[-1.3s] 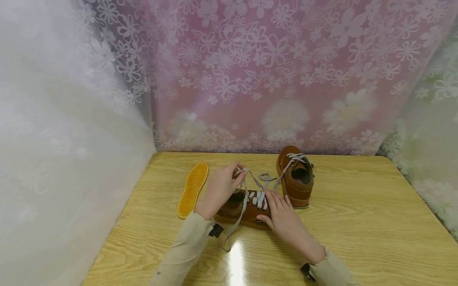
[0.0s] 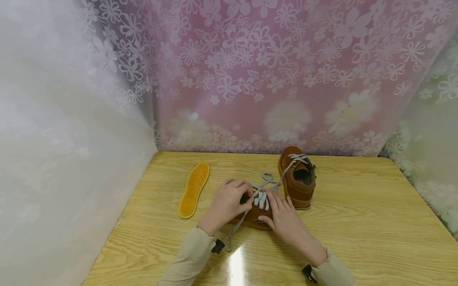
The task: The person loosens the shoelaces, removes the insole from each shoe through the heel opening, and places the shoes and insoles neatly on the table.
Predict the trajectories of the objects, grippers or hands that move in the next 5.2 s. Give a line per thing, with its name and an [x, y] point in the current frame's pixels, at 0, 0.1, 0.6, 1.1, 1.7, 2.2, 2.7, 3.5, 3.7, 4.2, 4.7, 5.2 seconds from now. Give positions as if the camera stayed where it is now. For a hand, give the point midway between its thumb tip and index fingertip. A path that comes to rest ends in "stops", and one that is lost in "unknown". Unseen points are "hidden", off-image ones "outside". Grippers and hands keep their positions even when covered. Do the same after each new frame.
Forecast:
left hand: [256, 198] [257, 198] [257, 195] [257, 200] [260, 199] [256, 198] [253, 198] [255, 201] [257, 200] [242, 183] [248, 194] [248, 186]

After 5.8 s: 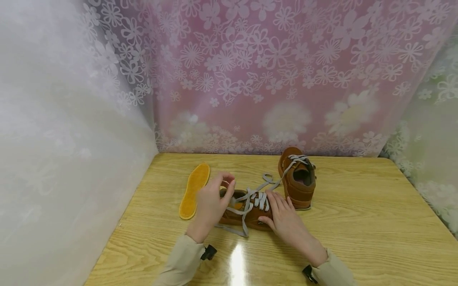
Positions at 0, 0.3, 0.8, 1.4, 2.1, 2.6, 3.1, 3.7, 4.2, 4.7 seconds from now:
left hand: [240, 181] [253, 196] [239, 185] [243, 194] [254, 191] [259, 177] [250, 202] [256, 181] [249, 203] [255, 173]

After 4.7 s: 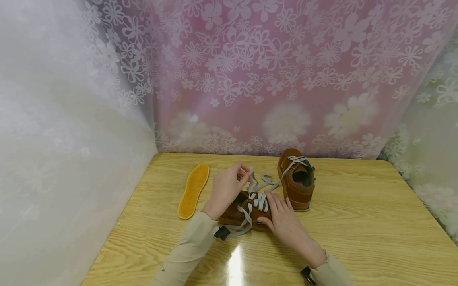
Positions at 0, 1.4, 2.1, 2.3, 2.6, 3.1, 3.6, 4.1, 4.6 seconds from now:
left hand: [255, 174] [254, 197] [249, 172] [247, 179] [244, 190] [246, 198] [245, 200] [245, 203] [242, 204]

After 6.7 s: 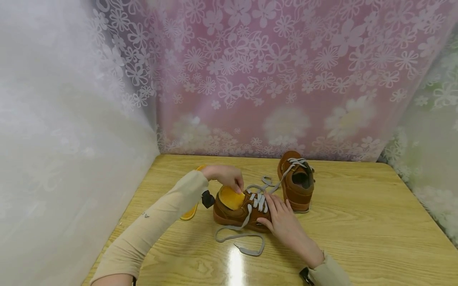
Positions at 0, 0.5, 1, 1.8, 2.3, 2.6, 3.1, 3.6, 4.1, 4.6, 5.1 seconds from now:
yellow insole: [192, 195] [192, 195] [192, 195] [192, 195] [192, 195] [192, 195] [192, 195] [192, 195] [187, 188] [184, 188] [184, 190]
yellow insole: [231, 198] [228, 198] [220, 193] [220, 194] [211, 185] [203, 167] [206, 180] [209, 197] [208, 197] [208, 197] [207, 193]
left hand: [245, 194] [237, 195] [225, 185] [232, 202] [211, 184] [203, 173] [211, 182] [216, 194] [212, 195] [204, 198] [215, 203]

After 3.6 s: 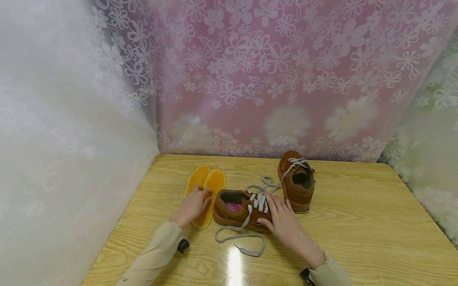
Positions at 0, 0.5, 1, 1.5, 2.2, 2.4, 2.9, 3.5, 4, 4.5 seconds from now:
yellow insole: [195, 188] [187, 189] [185, 189] stops
left hand: [217, 194] [212, 196] [204, 198] [215, 203] [237, 182] [248, 184] [255, 191] stops

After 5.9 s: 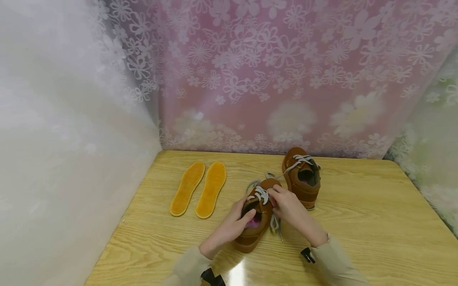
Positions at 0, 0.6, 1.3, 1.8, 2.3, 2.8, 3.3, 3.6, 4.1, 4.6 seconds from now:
brown suede shoe: [257, 214] [259, 215] [259, 215] [259, 215] [259, 215] [259, 215] [264, 215] [264, 215] [269, 207] [296, 200]
grey shoelace: [262, 195] [263, 195] [264, 195] [264, 195] [265, 195] [264, 195] [265, 194] [265, 195] [268, 186] [296, 176]
left hand: [256, 201] [250, 202] [249, 199] [246, 203] [249, 198] [250, 205] [257, 204] [259, 205] [261, 198] [287, 190]
right hand: [278, 204] [283, 203] [281, 201] [283, 201] [284, 203] [283, 202] [286, 203] [284, 207] [284, 200] [315, 191]

